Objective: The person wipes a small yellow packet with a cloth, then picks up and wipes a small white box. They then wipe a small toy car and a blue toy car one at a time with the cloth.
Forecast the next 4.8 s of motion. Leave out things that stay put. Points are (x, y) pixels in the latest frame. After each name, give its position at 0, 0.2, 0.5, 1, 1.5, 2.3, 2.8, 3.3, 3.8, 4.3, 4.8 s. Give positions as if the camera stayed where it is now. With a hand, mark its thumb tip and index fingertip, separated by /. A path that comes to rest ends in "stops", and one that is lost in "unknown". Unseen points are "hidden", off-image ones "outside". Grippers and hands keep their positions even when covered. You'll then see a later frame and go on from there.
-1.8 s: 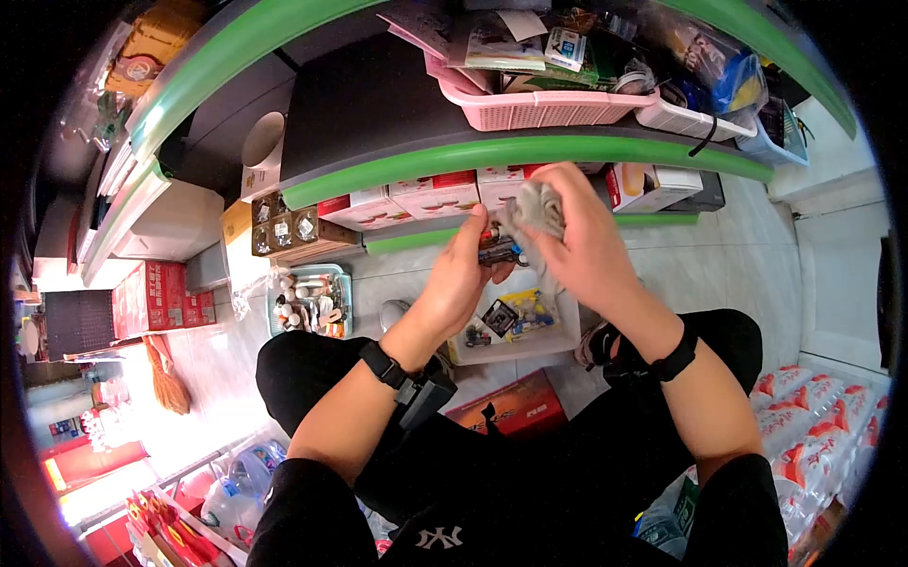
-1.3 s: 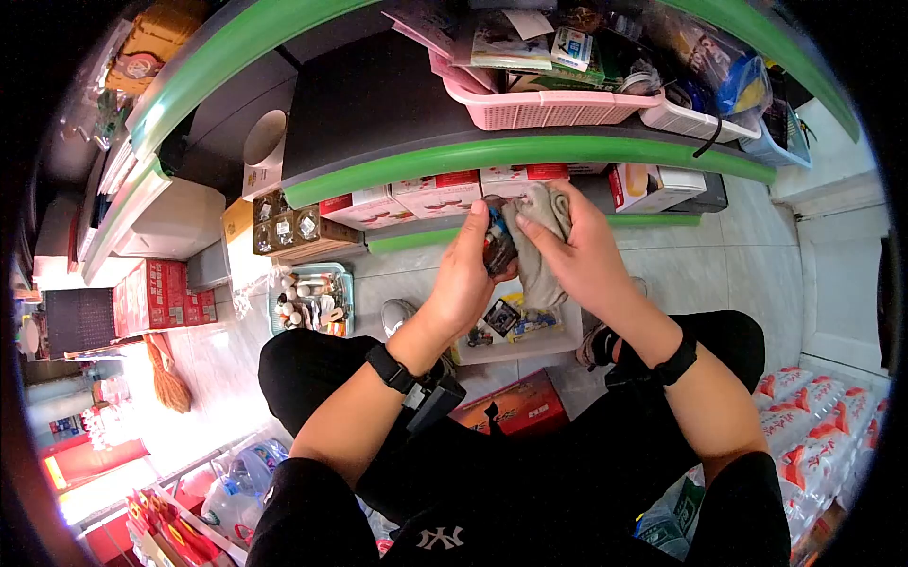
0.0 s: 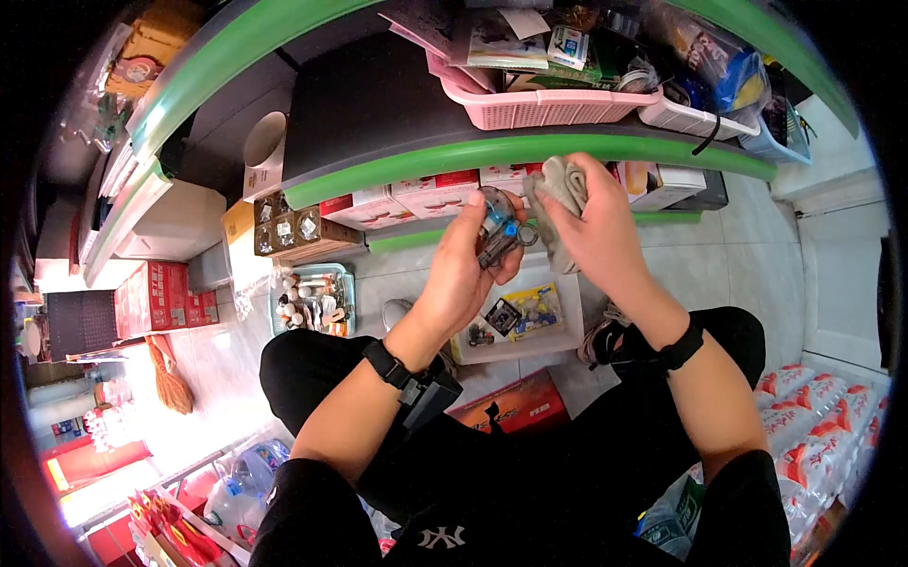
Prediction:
small gray and blue toy car: (498, 228) (487, 232) (488, 236) (489, 239) (483, 237) (481, 243) (481, 230) (486, 217) (489, 235) (474, 223) (494, 232)
gray cloth: (558, 206) (557, 212) (527, 230) (521, 231) (513, 243) (509, 238) (541, 209) (542, 211) (536, 219) (539, 217) (551, 215)
left hand: (481, 195)/(521, 208) (478, 202)/(501, 203) (475, 205)/(484, 199) (473, 205)/(489, 205) (474, 207)/(489, 210) (475, 212)/(498, 214) (463, 208)/(481, 211) (476, 207)/(470, 214) (486, 222)/(499, 206) (458, 207)/(478, 195) (482, 208)/(497, 223)
right hand: (547, 192)/(563, 161) (536, 212)/(554, 177) (518, 245)/(529, 207) (518, 249)/(524, 206) (511, 258)/(516, 223) (512, 244)/(517, 207) (533, 216)/(542, 178) (534, 218)/(542, 181) (536, 229)/(539, 191) (525, 222)/(535, 185) (534, 207)/(543, 177)

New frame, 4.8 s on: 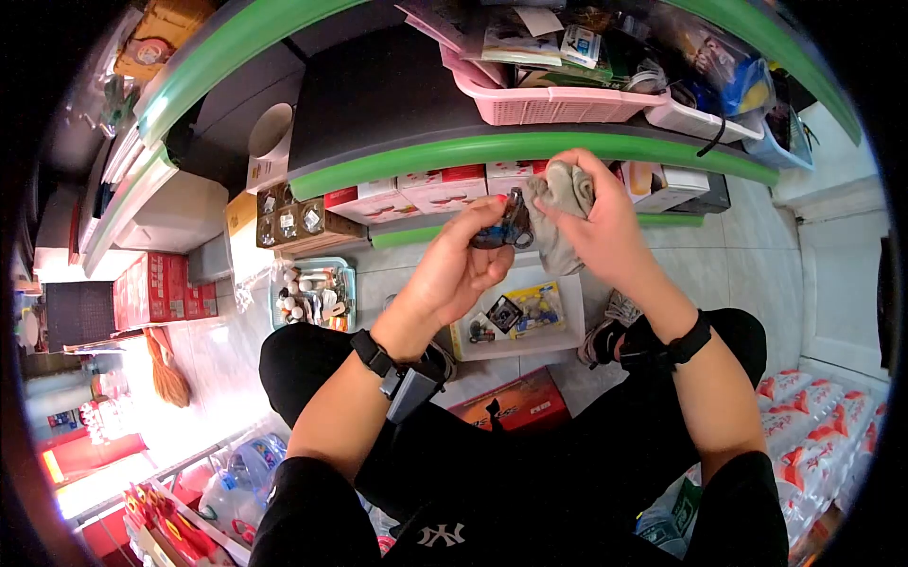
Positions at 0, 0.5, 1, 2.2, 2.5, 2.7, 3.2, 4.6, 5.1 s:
small gray and blue toy car: (504, 225) (522, 216) (506, 214) (505, 210) (500, 206) (498, 199) (497, 222) (513, 242) (517, 252)
gray cloth: (560, 210) (576, 208) (555, 211) (556, 217) (560, 220) (550, 241) (547, 232) (567, 213) (550, 220)
left hand: (492, 201)/(507, 216) (512, 202)/(524, 215) (511, 212)/(509, 214) (512, 219)/(501, 189) (507, 213)/(501, 192) (505, 210)/(499, 185) (486, 205)/(508, 189) (495, 207)/(522, 251) (505, 221)/(526, 251)
right hand: (544, 201)/(553, 173) (559, 183)/(577, 160) (542, 208)/(551, 185) (538, 220)/(548, 188) (538, 203)/(546, 184) (526, 227)/(530, 209) (522, 228)/(520, 187) (537, 201)/(553, 183) (527, 224)/(541, 201)

